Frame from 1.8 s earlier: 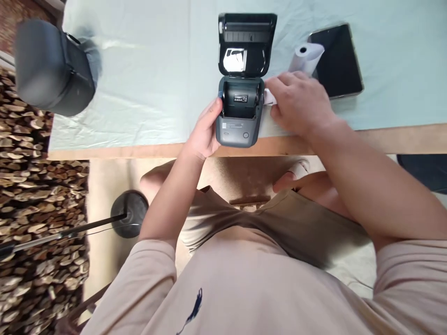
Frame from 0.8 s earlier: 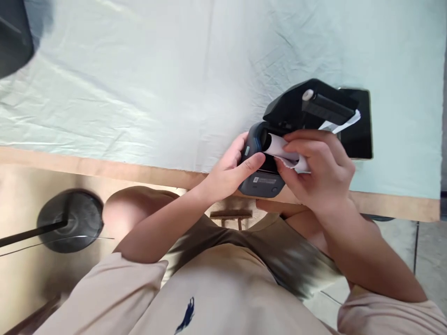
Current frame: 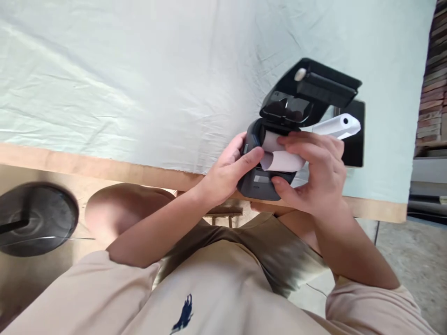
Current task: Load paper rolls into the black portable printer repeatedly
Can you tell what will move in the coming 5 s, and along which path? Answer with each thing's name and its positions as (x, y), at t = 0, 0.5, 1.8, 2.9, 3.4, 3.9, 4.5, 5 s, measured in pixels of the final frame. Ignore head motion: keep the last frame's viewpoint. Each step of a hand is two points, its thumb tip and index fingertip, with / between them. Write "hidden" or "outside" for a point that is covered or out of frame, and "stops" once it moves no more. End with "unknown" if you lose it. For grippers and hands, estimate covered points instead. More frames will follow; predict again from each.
black portable printer: (274, 144) (274, 140) (272, 164) (284, 150) (281, 156) (278, 148) (282, 145) (283, 143)
white paper roll with wide black core: (279, 149) (274, 152) (278, 172) (292, 142) (285, 157) (379, 171) (325, 158) (325, 158)
left hand: (267, 141)/(265, 139) (277, 157)/(261, 140) (265, 135)/(265, 140) (272, 135)/(273, 142) (285, 150)/(279, 148) (265, 138)/(270, 146) (264, 137)/(270, 144) (269, 133)/(271, 141)
right hand: (272, 174)/(282, 148) (267, 192)/(273, 189) (271, 165)/(280, 130) unknown

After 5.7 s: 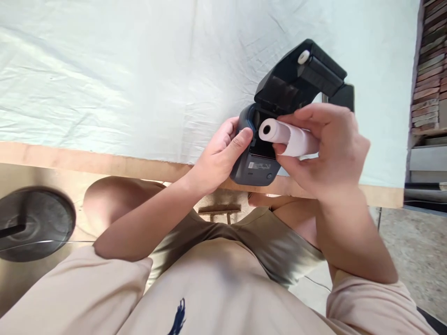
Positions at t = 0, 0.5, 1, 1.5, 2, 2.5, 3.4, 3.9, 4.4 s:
black portable printer: (262, 132) (262, 127) (272, 132) (265, 145) (265, 151) (274, 143) (270, 142) (274, 134) (276, 134)
white paper roll with narrow core: (285, 136) (266, 146) (265, 155) (256, 182) (258, 181) (265, 160) (261, 159) hidden hidden
left hand: (254, 122)/(257, 126) (261, 136)/(253, 125) (262, 170)/(255, 119) (267, 174)/(250, 116) (243, 125)/(263, 127) (257, 133)/(261, 125) (263, 144)/(264, 129) (263, 132)/(262, 127) (262, 130)/(265, 128)
right hand: (274, 141)/(274, 124) (256, 171)/(258, 161) (323, 136)/(346, 80) (259, 154)/(280, 109) (261, 154)/(279, 101) (305, 142)/(322, 118) (273, 150)/(266, 146) unknown

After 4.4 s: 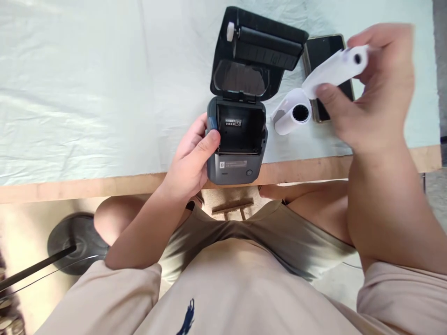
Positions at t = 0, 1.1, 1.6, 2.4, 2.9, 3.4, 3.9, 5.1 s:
black portable printer: (240, 123) (233, 126) (234, 127) (230, 126) stops
white paper roll with wide black core: (292, 114) (309, 101) (357, 77) (260, 127) (271, 138) (243, 144) (244, 130) (235, 141)
left hand: (218, 123)/(228, 119) (214, 127)/(225, 124) (216, 128)/(227, 122) (214, 129)/(227, 119) (215, 131)/(227, 124) (215, 128)/(225, 122) (213, 130)/(225, 125) (212, 132)/(225, 123)

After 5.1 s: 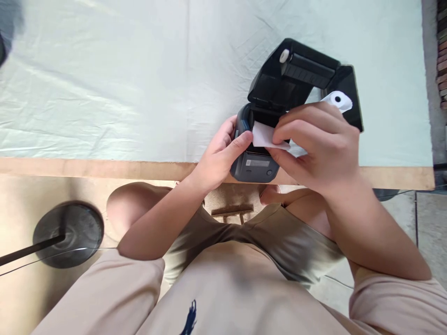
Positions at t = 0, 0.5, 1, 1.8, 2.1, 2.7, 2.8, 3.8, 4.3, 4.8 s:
black portable printer: (262, 126) (265, 126) (264, 142) (264, 143) (267, 131) (266, 127) (263, 125) (258, 122) (261, 120) (261, 120)
white paper roll with wide black core: (268, 136) (266, 152) (264, 172) (261, 172) (268, 147) (264, 146) (273, 150) (340, 99) (296, 123) (303, 125)
left hand: (252, 124)/(255, 122) (267, 153)/(255, 124) (267, 164)/(253, 118) (235, 113)/(254, 121) (255, 126)/(252, 117) (256, 132)/(252, 119) (253, 132)/(249, 120) (250, 124)/(245, 122) (253, 124)/(246, 120) (255, 123)/(247, 120)
right hand: (269, 143)/(275, 147) (274, 135)/(275, 116) unknown

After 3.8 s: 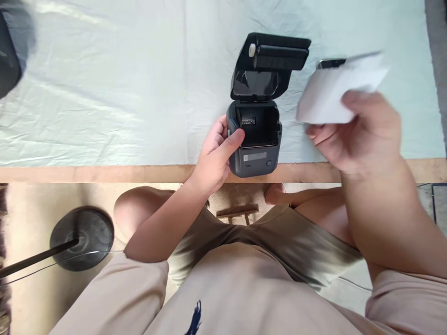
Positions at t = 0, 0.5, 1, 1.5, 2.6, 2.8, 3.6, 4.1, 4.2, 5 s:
black portable printer: (255, 121) (257, 119) (258, 119) (258, 120) (264, 132) (261, 143) (258, 143) (261, 141) (260, 141) (265, 131)
white paper roll with wide black core: (337, 93) (295, 120) (301, 121) stops
white paper roll with narrow core: (334, 99) (334, 99) (325, 100) hidden (265, 153) (271, 171) (264, 170) (267, 170) (264, 168) (268, 150)
left hand: (246, 124)/(243, 122) (249, 123)/(243, 120) (250, 122)/(245, 120) (250, 124)/(247, 120) (265, 155)/(249, 121) (265, 161)/(250, 122) unknown
right hand: (324, 103)/(320, 84) (282, 134)/(291, 110) (308, 113)/(316, 87) unknown

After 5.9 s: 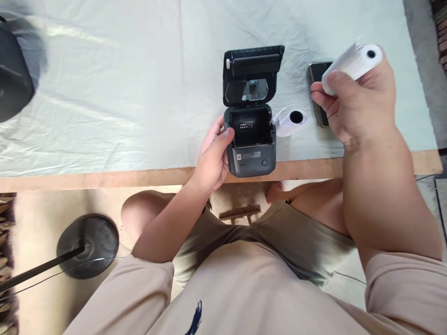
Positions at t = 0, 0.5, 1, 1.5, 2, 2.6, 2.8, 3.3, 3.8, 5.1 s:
black portable printer: (250, 123) (252, 124) (253, 124) (253, 125) (254, 125) (255, 128) (254, 129) (258, 130) (256, 144) (259, 129)
white paper roll with wide black core: (291, 121) (291, 121) (295, 113) (322, 111) (300, 111) (257, 127) (254, 128) (260, 149) (261, 168) (261, 143)
white paper roll with narrow core: (351, 68) (309, 99) stops
left hand: (233, 123)/(239, 119) (239, 122)/(239, 118) (243, 122)/(241, 118) (243, 123)/(240, 120) (243, 123)/(240, 119) (244, 128)/(241, 117) (243, 132)/(241, 117) (258, 161)/(243, 114) (259, 162)/(239, 115) (246, 139)/(243, 112)
right hand: (325, 77)/(341, 59) (318, 111)/(323, 82) (283, 129)/(297, 99) (294, 125)/(303, 98) (289, 120)/(294, 96) (269, 125)/(254, 127) (261, 124)/(253, 131) (282, 141)/(291, 124) (258, 144)/(262, 107) (278, 126)/(276, 117)

